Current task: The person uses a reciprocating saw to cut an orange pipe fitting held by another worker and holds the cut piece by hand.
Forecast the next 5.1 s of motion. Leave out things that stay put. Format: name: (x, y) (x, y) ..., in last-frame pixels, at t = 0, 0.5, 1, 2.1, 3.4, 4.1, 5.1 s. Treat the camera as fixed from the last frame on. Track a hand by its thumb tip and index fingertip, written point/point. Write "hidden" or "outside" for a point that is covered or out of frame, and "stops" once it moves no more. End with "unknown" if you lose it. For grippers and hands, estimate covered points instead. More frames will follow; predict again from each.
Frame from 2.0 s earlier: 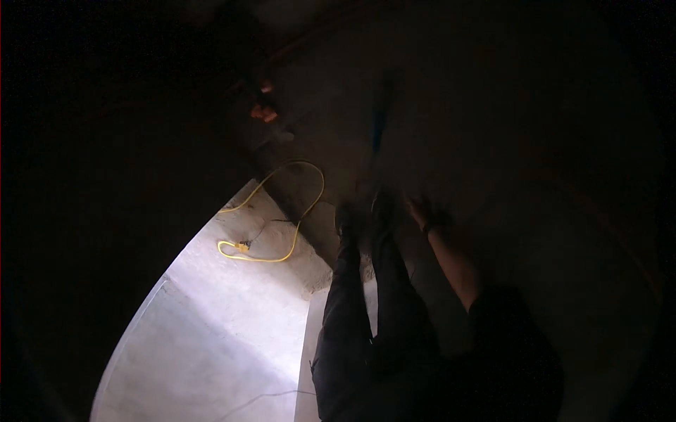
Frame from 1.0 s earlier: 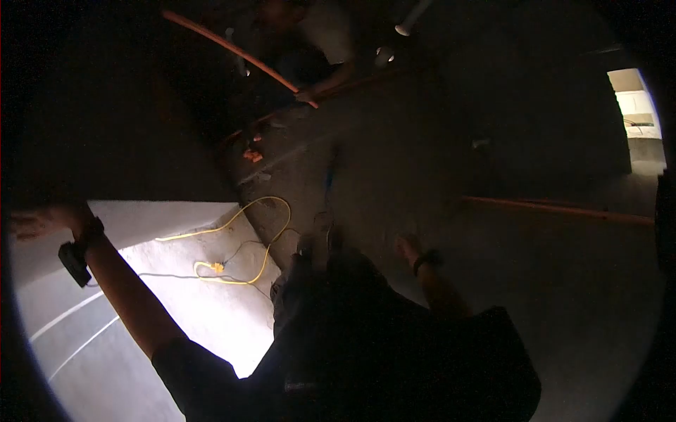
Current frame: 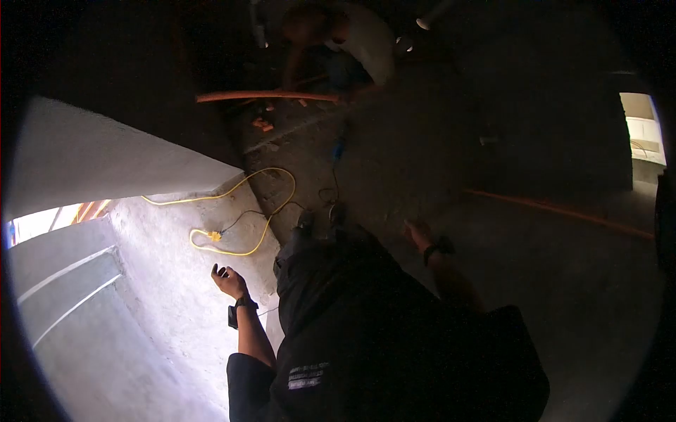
left hand: (225, 266)/(214, 262) (229, 270)/(218, 262) (233, 270)/(223, 263) (309, 259)/(299, 256) (345, 256)/(336, 254) (328, 242)/(316, 241) unknown
right hand: (405, 218)/(404, 225) (409, 232)/(406, 236) (404, 237)/(403, 244) (392, 151)/(395, 156) (371, 155)/(374, 160) (412, 136)/(414, 142) unknown

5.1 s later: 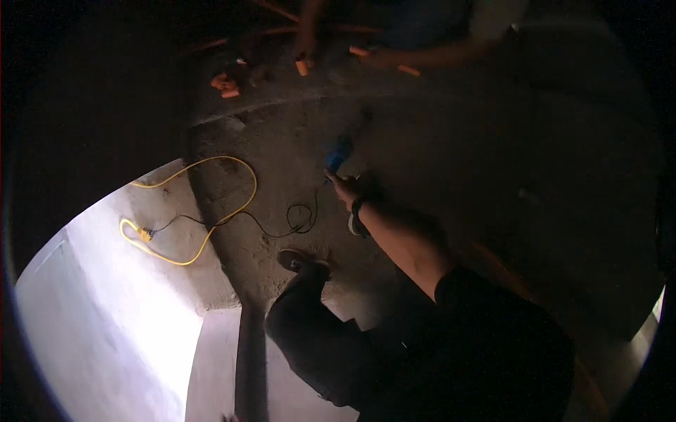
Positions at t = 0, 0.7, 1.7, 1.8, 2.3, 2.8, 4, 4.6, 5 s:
blue corded power tool: (342, 149) (348, 150) (351, 160) (351, 161) (346, 168) (346, 164) (350, 155) stops

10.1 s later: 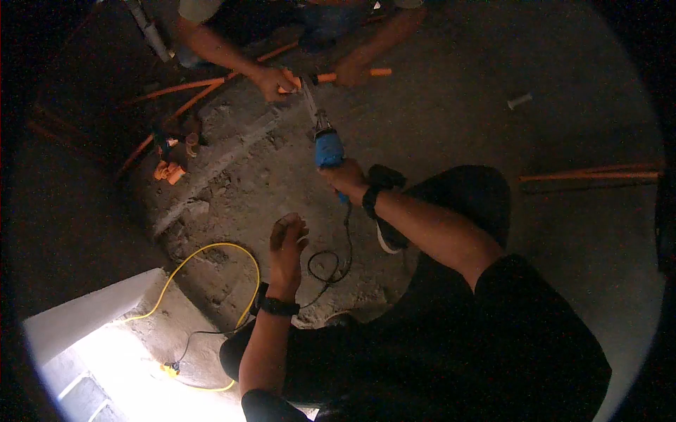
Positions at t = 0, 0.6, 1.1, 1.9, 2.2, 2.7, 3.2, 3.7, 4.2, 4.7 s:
blue corded power tool: (327, 142) (327, 142) (328, 142) (321, 142) (321, 143) (321, 144) (317, 144) (318, 150) stops
right hand: (319, 168)/(329, 174) (318, 168)/(329, 174) (319, 166)/(330, 172) (314, 166)/(324, 174) (312, 168)/(323, 176) (312, 168)/(323, 177) (308, 167)/(320, 174) (310, 174)/(322, 182) stops

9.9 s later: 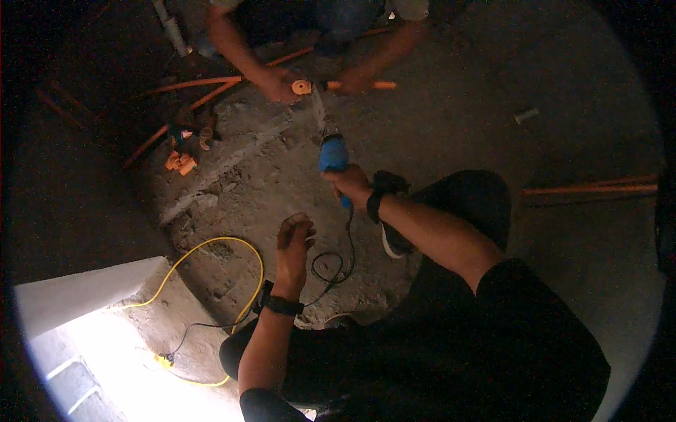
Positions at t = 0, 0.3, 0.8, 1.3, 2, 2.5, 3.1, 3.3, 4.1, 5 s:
blue corded power tool: (333, 148) (333, 148) (335, 149) (345, 148) (319, 185) (305, 201) (309, 201) (308, 198) (309, 203) (313, 202)
right hand: (323, 173)/(335, 181) (324, 173)/(335, 181) (323, 172)/(334, 179) (334, 170)/(345, 179) (317, 209)/(330, 213) (305, 217)/(313, 220) (308, 218)/(317, 219) (304, 213)/(314, 220) (308, 219)/(320, 223) (312, 218)/(319, 217)

